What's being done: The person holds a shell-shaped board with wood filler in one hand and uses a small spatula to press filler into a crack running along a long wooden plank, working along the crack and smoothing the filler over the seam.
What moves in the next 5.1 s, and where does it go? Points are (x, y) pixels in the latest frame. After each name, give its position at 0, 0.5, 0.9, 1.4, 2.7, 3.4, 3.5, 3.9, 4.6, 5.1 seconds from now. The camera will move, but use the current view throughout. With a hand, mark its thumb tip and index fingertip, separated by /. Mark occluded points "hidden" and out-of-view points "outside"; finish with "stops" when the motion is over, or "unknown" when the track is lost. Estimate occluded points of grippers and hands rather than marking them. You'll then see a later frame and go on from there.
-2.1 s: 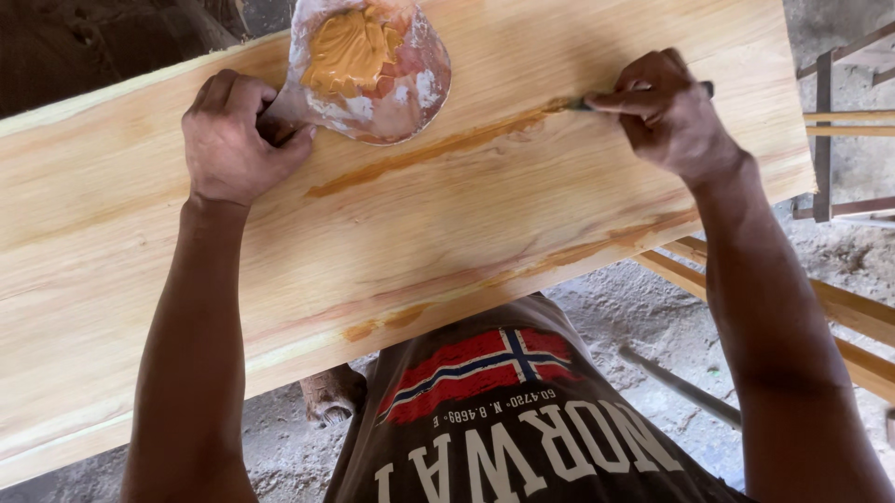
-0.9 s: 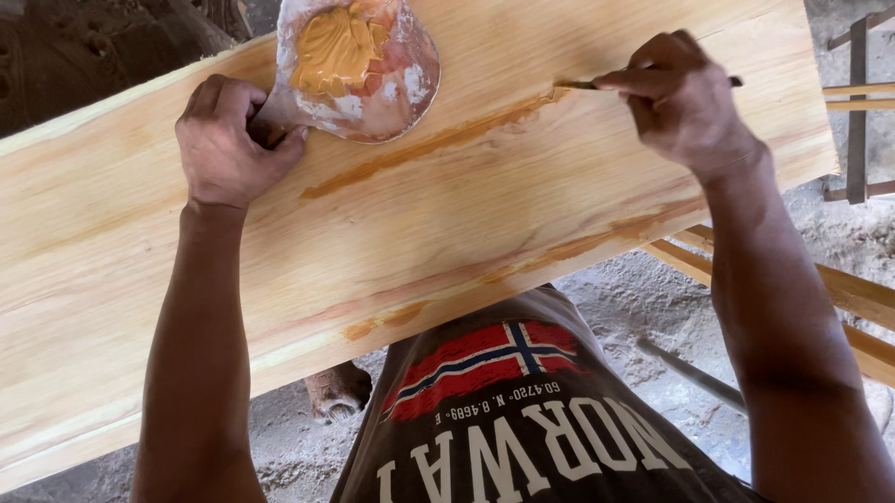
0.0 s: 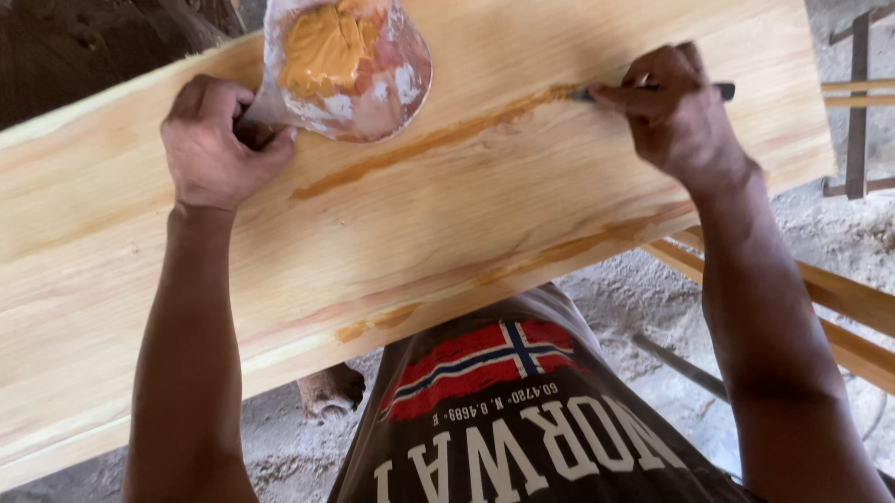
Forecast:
shell-shaped board with wood filler: (345, 70) (345, 68) (344, 68) (349, 66) (348, 51) (344, 57) stops
small dark-handled spatula: (587, 94) (577, 112) (561, 122) (610, 99) (419, 108) (614, 73) (636, 62) (645, 74) (621, 102) (610, 105)
right hand: (615, 91)/(596, 102) (601, 147)/(588, 113) (598, 140)/(583, 113) (625, 128)/(603, 98) (457, 103)/(429, 98) (650, 71)/(636, 71) (662, 60)/(646, 61) (684, 81)/(659, 81) (654, 106)/(638, 97) (648, 116)/(623, 104)

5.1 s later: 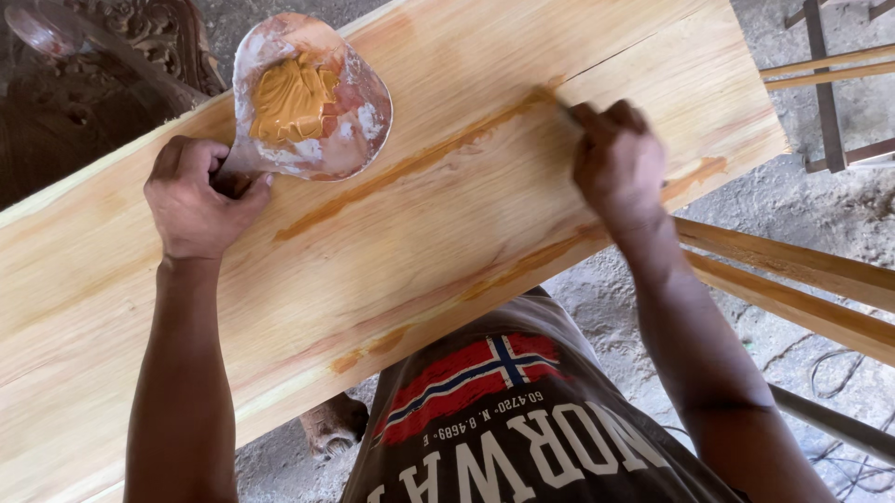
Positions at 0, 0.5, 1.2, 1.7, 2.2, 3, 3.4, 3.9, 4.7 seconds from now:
shell-shaped board with wood filler: (308, 105) (311, 104) (312, 102) (308, 102) (311, 108) (311, 105) (308, 107) (308, 105) (197, 281)
small dark-handled spatula: (568, 112) (589, 99) (628, 91) (579, 177) (639, 142) (594, 74) (576, 108) (604, 88) (613, 81)
left hand: (262, 176)/(228, 166) (265, 174)/(226, 163) (268, 173)/(227, 163) (266, 178)/(226, 160) (271, 182)/(231, 160) (271, 179)/(231, 160) (269, 179)/(228, 163) (275, 181)/(229, 151) (247, 357)/(207, 364)
right hand: (605, 118)/(580, 110) (606, 120)/(581, 110) (635, 110)/(616, 99) (601, 185)/(595, 169) (656, 147)/(646, 140) (624, 64)/(603, 68) (614, 104)/(590, 98) (621, 114)/(604, 91) (626, 100)/(618, 79)

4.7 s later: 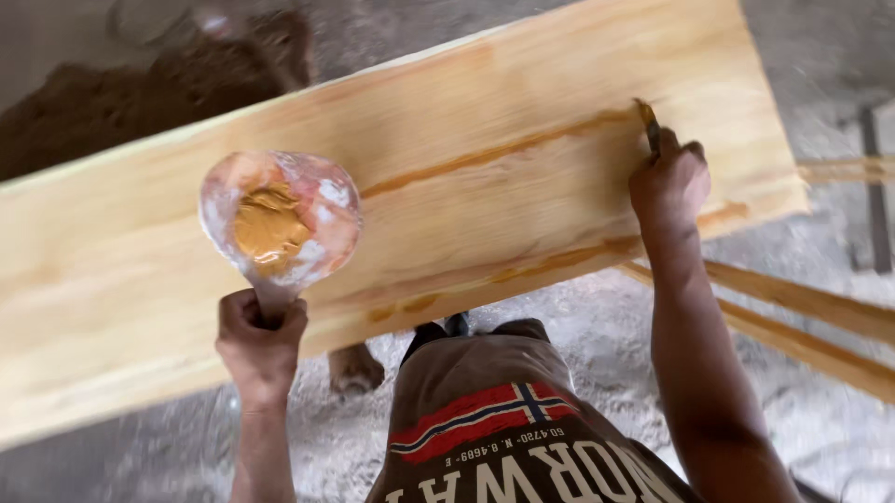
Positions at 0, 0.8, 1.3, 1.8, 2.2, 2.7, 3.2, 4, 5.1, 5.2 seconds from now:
shell-shaped board with wood filler: (280, 224) (185, 364) (40, 422) outside outside outside (19, 369) (241, 322) (399, 258) (408, 245)
small dark-handled spatula: (653, 133) (305, 309) (71, 423) (15, 300) (17, 312) outside outside (268, 361) (646, 183) (656, 170)
left hand: (300, 296)/(268, 293) (234, 431)/(201, 430) (89, 493)/(58, 491) outside outside outside outside (202, 388)/(195, 354) (388, 338)/(372, 310) (395, 324)/(380, 297)
right hand: (662, 150)/(657, 132) (331, 314)/(308, 306) (103, 408)/(63, 418) (54, 298)/(16, 302) (39, 316)/(13, 311) outside outside (290, 377)/(274, 364) (663, 194)/(659, 187) (677, 186)/(668, 175)

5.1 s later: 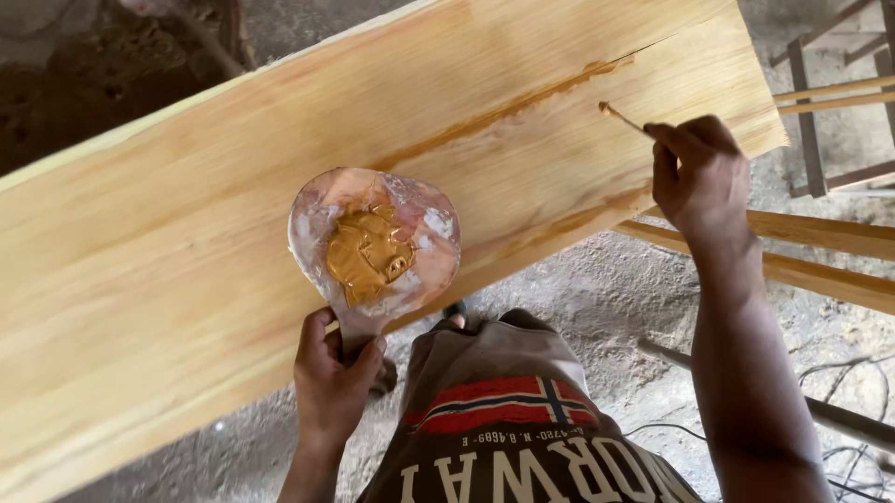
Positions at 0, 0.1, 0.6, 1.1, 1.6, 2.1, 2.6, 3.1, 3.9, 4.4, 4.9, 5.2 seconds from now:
shell-shaped board with wood filler: (373, 250) (382, 234) (417, 195) (439, 181) (450, 176) (450, 170) (458, 174) (474, 167) (459, 176) (455, 171) (452, 174) (449, 177)
small dark-handled spatula: (639, 129) (645, 114) (652, 78) (660, 75) (631, 90) (613, 89) (638, 85) (667, 70) (665, 62) (665, 75) (648, 70) (666, 61)
left hand: (376, 343)/(352, 314) (381, 326)/(358, 297) (404, 279)/(381, 251) (422, 262)/(401, 232) (430, 256)/(410, 225) (433, 251)/(412, 221) (435, 251)/(416, 222) (447, 241)/(429, 213) (438, 251)/(418, 223) (431, 248)/(412, 218) (430, 254)/(409, 224) (427, 257)/(407, 227)
right hand: (659, 138)/(654, 131) (669, 129)/(658, 118) (671, 88)/(661, 79) (681, 88)/(667, 81) (656, 100)/(639, 88) (657, 97)/(630, 84) (666, 106)/(655, 91) (676, 91)/(661, 81) (693, 81)/(672, 66) (678, 90)/(662, 77) (661, 90)/(650, 68) (668, 85)/(656, 64)

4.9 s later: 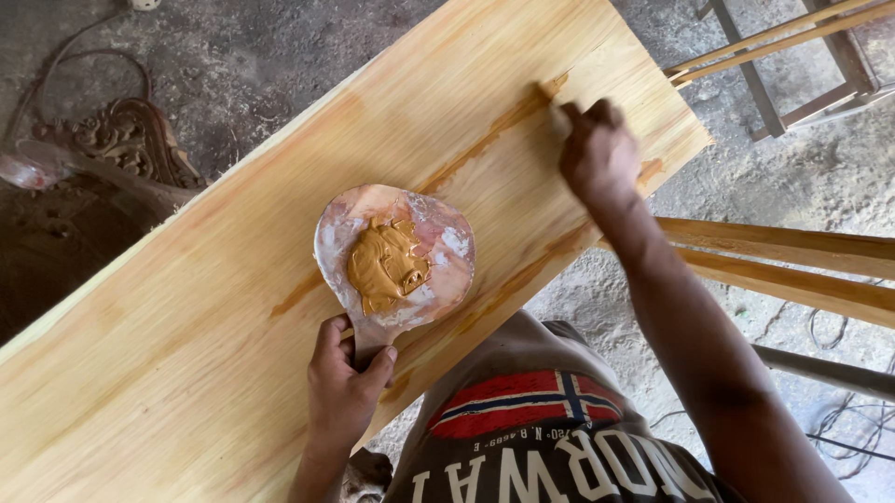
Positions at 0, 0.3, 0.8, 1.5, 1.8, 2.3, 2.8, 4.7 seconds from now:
shell-shaped board with wood filler: (393, 261) (390, 265) (381, 261) (381, 258) (381, 259) (384, 260) (386, 262) (152, 455)
small dark-handled spatula: (558, 109) (574, 94) (631, 54) (607, 68) (633, 57) (596, 77) outside hidden
left hand: (389, 350)/(363, 322) (388, 354)/(362, 326) (382, 352)/(356, 323) (379, 347)/(355, 317) (381, 347)/(354, 319) (383, 348)/(356, 318) (404, 352)/(368, 331) (228, 496)/outside
right hand: (576, 125)/(559, 106) (582, 117)/(565, 98) (649, 74)/(635, 60) (627, 88)/(607, 77) (641, 79)/(620, 71) (628, 73)/(609, 75) outside (621, 71)/(625, 76)

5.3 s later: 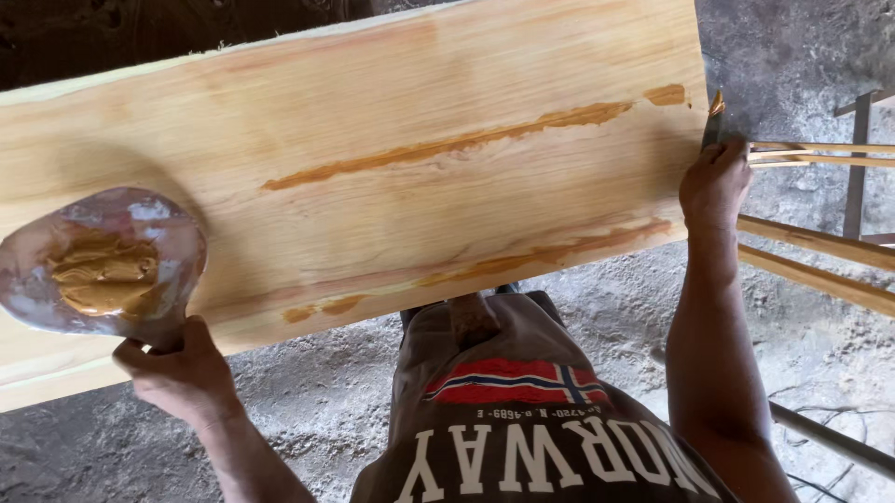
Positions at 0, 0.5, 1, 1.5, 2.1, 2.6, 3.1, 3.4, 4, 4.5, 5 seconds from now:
shell-shaped board with wood filler: (106, 265) (217, 240) (407, 220) stops
small dark-handled spatula: (713, 129) (657, 151) (580, 146) (555, 151) (604, 140) (588, 149) (522, 151) (629, 130) (605, 145) (618, 114) (632, 119)
left hand: (186, 335)/(155, 335) (256, 318)/(222, 309) (386, 292)/(360, 262) (385, 285)/(357, 244) (387, 286)/(365, 256) (386, 284)/(363, 254) (385, 285)/(364, 253) (385, 285)/(363, 256) (387, 287)/(364, 261) (389, 289)/(366, 262) (387, 289)/(366, 254)
right hand: (725, 138)/(722, 141) (665, 170)/(656, 175) (603, 160)/(590, 146) (590, 161)/(567, 146) (614, 171)/(609, 144) (583, 178)/(584, 151) (556, 174)/(549, 149) (618, 168)/(618, 141) (612, 152)/(592, 143) (631, 124)/(607, 116) (660, 139)/(640, 131)

